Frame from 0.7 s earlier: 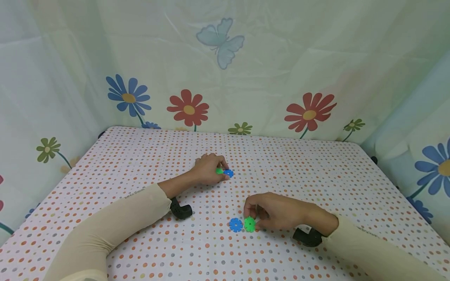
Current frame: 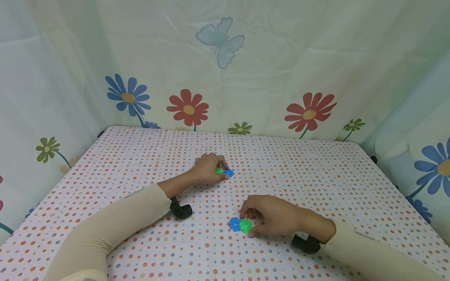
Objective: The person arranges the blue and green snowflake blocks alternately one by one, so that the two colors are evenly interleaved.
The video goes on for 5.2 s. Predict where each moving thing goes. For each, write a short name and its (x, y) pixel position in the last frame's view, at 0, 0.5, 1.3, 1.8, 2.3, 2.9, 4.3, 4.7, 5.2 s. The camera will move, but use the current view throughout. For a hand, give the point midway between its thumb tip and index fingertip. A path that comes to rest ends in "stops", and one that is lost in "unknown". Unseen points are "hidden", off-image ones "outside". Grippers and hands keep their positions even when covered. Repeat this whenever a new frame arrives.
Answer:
green snowflake block: (246, 226) (245, 225) (245, 190) (241, 174) stops
right hand: (254, 227) (253, 226) (254, 191) (250, 175) (249, 172) (249, 172) (247, 171) (246, 178) (243, 220)

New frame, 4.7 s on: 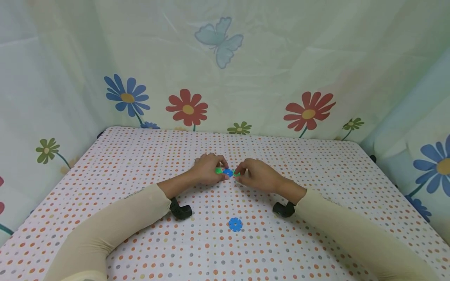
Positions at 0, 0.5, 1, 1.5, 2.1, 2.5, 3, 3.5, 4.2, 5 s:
blue snowflake block: (235, 224) (234, 225) (235, 223) (235, 224) (233, 225) (234, 223) (240, 212) (248, 194) (251, 173) (248, 170)
left hand: (238, 173) (241, 172) (247, 173) stops
right hand: (246, 178) (243, 220) (244, 226) (243, 226) (242, 227) (242, 224) (248, 212) (257, 195) (261, 173) (258, 170)

